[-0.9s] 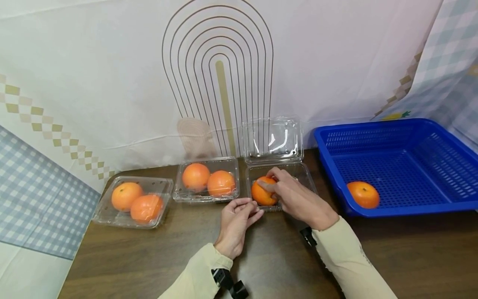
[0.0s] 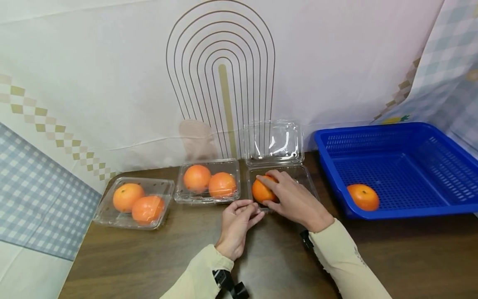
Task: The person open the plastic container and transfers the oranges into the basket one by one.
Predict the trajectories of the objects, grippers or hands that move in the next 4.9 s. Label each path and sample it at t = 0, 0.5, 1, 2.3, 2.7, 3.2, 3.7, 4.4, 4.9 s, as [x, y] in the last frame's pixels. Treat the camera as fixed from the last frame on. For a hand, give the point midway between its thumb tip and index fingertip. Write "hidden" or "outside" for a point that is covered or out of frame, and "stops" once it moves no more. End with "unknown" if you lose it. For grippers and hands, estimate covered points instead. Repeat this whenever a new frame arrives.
orange: [265, 190] [265, 188] [267, 187] [273, 190] [275, 192] [277, 193] [278, 194] [281, 194] [283, 194]
right hand: [262, 190] [261, 189] [263, 188] [268, 190] [269, 193] [271, 195] [272, 197] [275, 198] [276, 197]

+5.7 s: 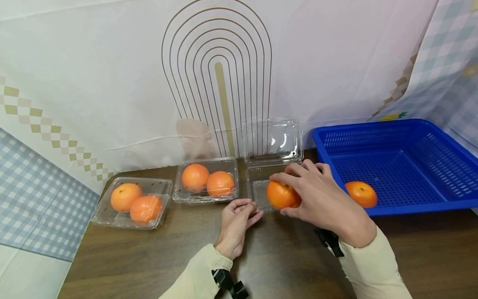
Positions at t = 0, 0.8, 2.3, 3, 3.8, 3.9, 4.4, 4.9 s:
orange: [284, 194] [297, 191] [341, 185] [354, 185] [367, 188] stops
right hand: [276, 197] [288, 194] [330, 184] [343, 183] [360, 181] stops

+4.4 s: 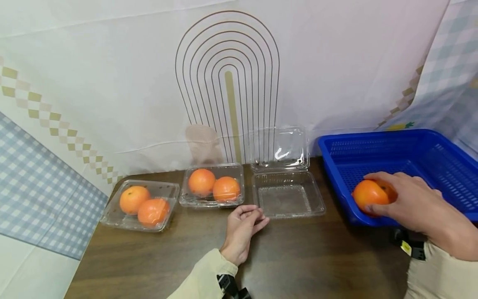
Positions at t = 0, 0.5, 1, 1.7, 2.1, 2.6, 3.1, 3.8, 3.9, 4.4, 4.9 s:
orange: [372, 196] [372, 196] [379, 193] [377, 193] [376, 193] [380, 189] [382, 187] [388, 188] stops
right hand: [367, 192] [365, 190] [372, 189] [372, 188] [367, 195] [374, 190] [372, 186] [338, 176] [333, 177] [304, 200] [305, 216]

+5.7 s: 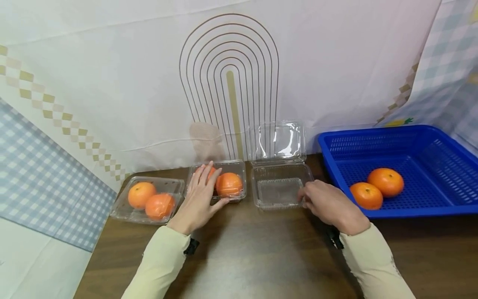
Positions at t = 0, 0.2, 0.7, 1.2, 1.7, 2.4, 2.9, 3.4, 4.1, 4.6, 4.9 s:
clear plastic clamshell container: [280, 165] [280, 164] [278, 161] [274, 158] [261, 157] [240, 159] [224, 161] [220, 163] stops
clear plastic clamshell container: [217, 181] [217, 182] [217, 185] [216, 202] [211, 216] [218, 232] [232, 234] [244, 230] [261, 228] [287, 226] [298, 217]
orange: [229, 184] [230, 185] [229, 189] [229, 207] [226, 222] [233, 239] [247, 240] [259, 236] [278, 235] [304, 234] [314, 225]
left hand: [227, 184] [226, 185] [225, 191] [224, 209] [219, 225] [226, 242] [240, 244] [251, 241] [265, 235] [197, 198] [162, 193]
right hand: [304, 203] [304, 200] [301, 196] [294, 190] [283, 185] [262, 184] [249, 187] [243, 188] [266, 232] [293, 232] [307, 224]

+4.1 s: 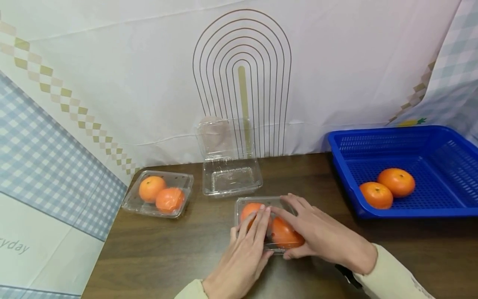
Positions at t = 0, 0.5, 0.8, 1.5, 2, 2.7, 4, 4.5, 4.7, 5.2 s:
clear plastic clamshell container: [230, 159] [230, 159] [230, 159] [230, 159] [230, 159] [230, 160] [191, 161] stops
clear plastic clamshell container: [270, 224] [296, 224] [307, 215] [306, 190] [304, 185] stops
clear plastic clamshell container: [158, 194] [158, 194] [159, 194] [156, 215] [178, 235] [189, 242] [182, 226] stops
orange: [287, 232] [313, 232] [323, 223] [319, 196] [316, 191] stops
left hand: [274, 231] [207, 193] [172, 188] [172, 212] [196, 237] [199, 246] [187, 229] [208, 215] [245, 205] [287, 190]
right hand: [275, 229] [301, 230] [315, 222] [315, 199] [308, 194] [246, 192] [196, 188] [236, 185] [272, 184] [306, 194]

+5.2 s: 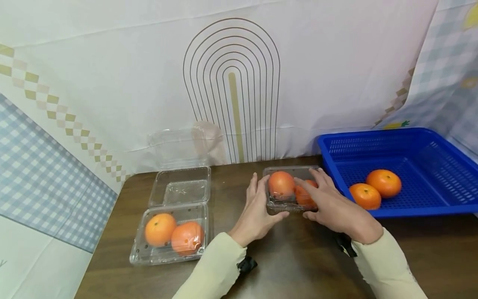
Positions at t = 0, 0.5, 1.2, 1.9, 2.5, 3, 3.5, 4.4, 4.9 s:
clear plastic clamshell container: [296, 189] [292, 188] [277, 190] [275, 193] [277, 192] [281, 185] [278, 177] stops
orange: [308, 194] [306, 193] [291, 195] [292, 198] stops
left hand: [279, 193] [278, 191] [260, 198] [255, 200] [253, 200] [255, 204] stops
right hand: [298, 197] [303, 195] [293, 194] [292, 196] [294, 189] [304, 164] [295, 175] [288, 199] [289, 195]

